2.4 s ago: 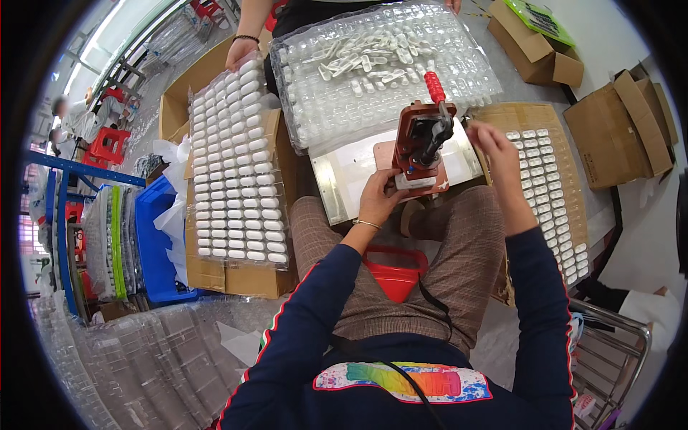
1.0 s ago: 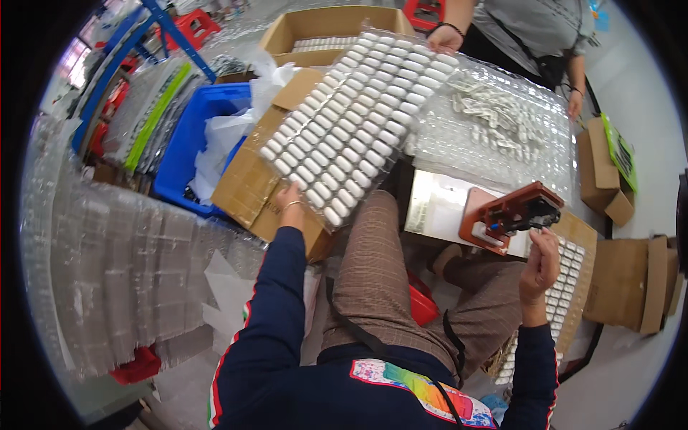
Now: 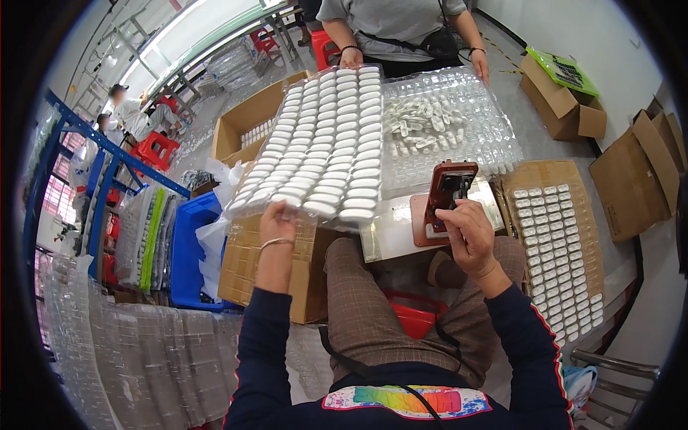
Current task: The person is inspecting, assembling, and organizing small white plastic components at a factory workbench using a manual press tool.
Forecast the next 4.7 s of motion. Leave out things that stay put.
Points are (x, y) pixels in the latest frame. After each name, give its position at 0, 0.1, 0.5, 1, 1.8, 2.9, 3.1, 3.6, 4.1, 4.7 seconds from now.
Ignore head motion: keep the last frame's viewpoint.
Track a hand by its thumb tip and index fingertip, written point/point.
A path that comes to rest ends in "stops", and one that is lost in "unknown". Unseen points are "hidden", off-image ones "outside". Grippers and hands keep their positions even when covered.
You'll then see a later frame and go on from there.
clear blister tray of white plastic shells: (320, 145) (327, 135) (348, 130) (347, 124) (403, 111) stops
press lever with red grip: (464, 215) (463, 216) (464, 215) (460, 216) (439, 194) (461, 151) (467, 151) stops
small white oval plastic component: (440, 232) (440, 232) (440, 232) (440, 232) (440, 232) (442, 232) (446, 233) (446, 231) (437, 231) (491, 259)
small white oval plastic component: hidden hidden hidden hidden hidden hidden (499, 225) (482, 230) (483, 232) (519, 248)
left hand: (280, 204)/(278, 201) (300, 189)/(296, 186) (357, 184)/(351, 182) (381, 172)/(378, 167) (432, 245)/(428, 225) (431, 244)/(426, 227) (438, 243)/(433, 225) (435, 239)/(428, 222) (422, 237)/(413, 225) (465, 263)/(465, 247)
right hand: (447, 221)/(442, 212) (447, 221)/(440, 213) (446, 224)/(439, 212) (445, 226)/(439, 216) (456, 191)/(444, 187) (483, 155)/(478, 154) (501, 215)/(497, 211) (491, 229)/(487, 226) (491, 231)/(487, 227) (484, 266)/(483, 252)

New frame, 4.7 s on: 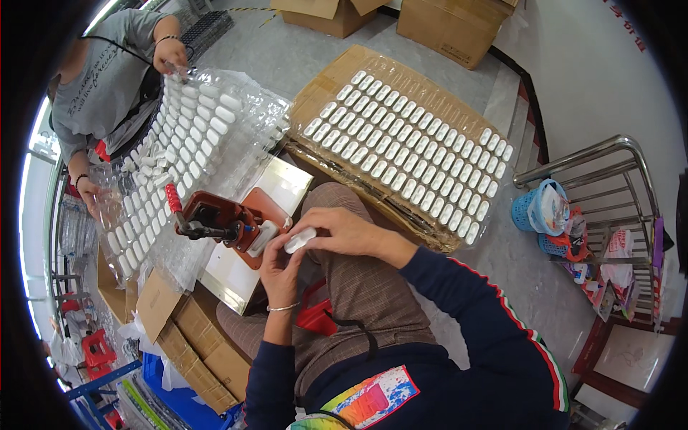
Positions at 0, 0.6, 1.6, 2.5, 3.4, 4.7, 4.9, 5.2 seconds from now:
small white oval plastic component: (300, 240) (397, 167) (485, 131) stops
small white oval plastic component: (341, 185) (389, 165) hidden (465, 144) hidden hidden hidden hidden
left hand: (300, 249)/(287, 236) (344, 243)/(340, 228) unknown
right hand: (309, 245)/(296, 234) (401, 179)/(403, 168) (481, 141)/(485, 139) (459, 145)/(465, 138) (331, 239)/(327, 234) (291, 228)/(293, 224) (284, 220)/(287, 215) (284, 209)/(291, 202)

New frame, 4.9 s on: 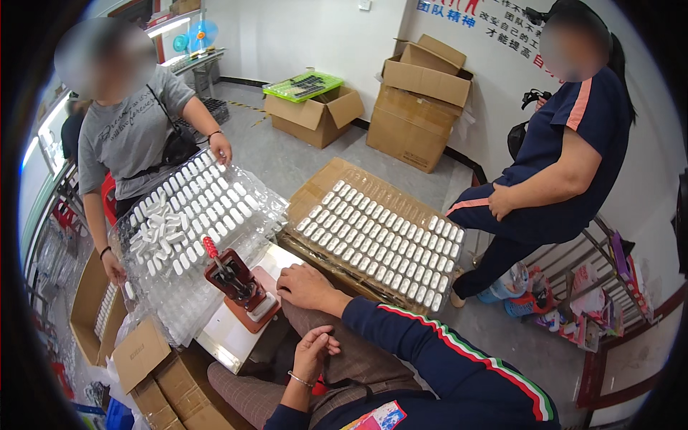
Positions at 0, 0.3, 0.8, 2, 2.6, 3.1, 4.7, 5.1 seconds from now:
left hand: (323, 336)/(330, 329) (332, 339)/(338, 331) (344, 344)/(349, 336) unknown
right hand: (281, 292)/(283, 289) (280, 285)/(284, 282) (283, 288)/(286, 285) (295, 356)/(296, 354) (307, 359)/(303, 357) (307, 355)/(304, 354) stops

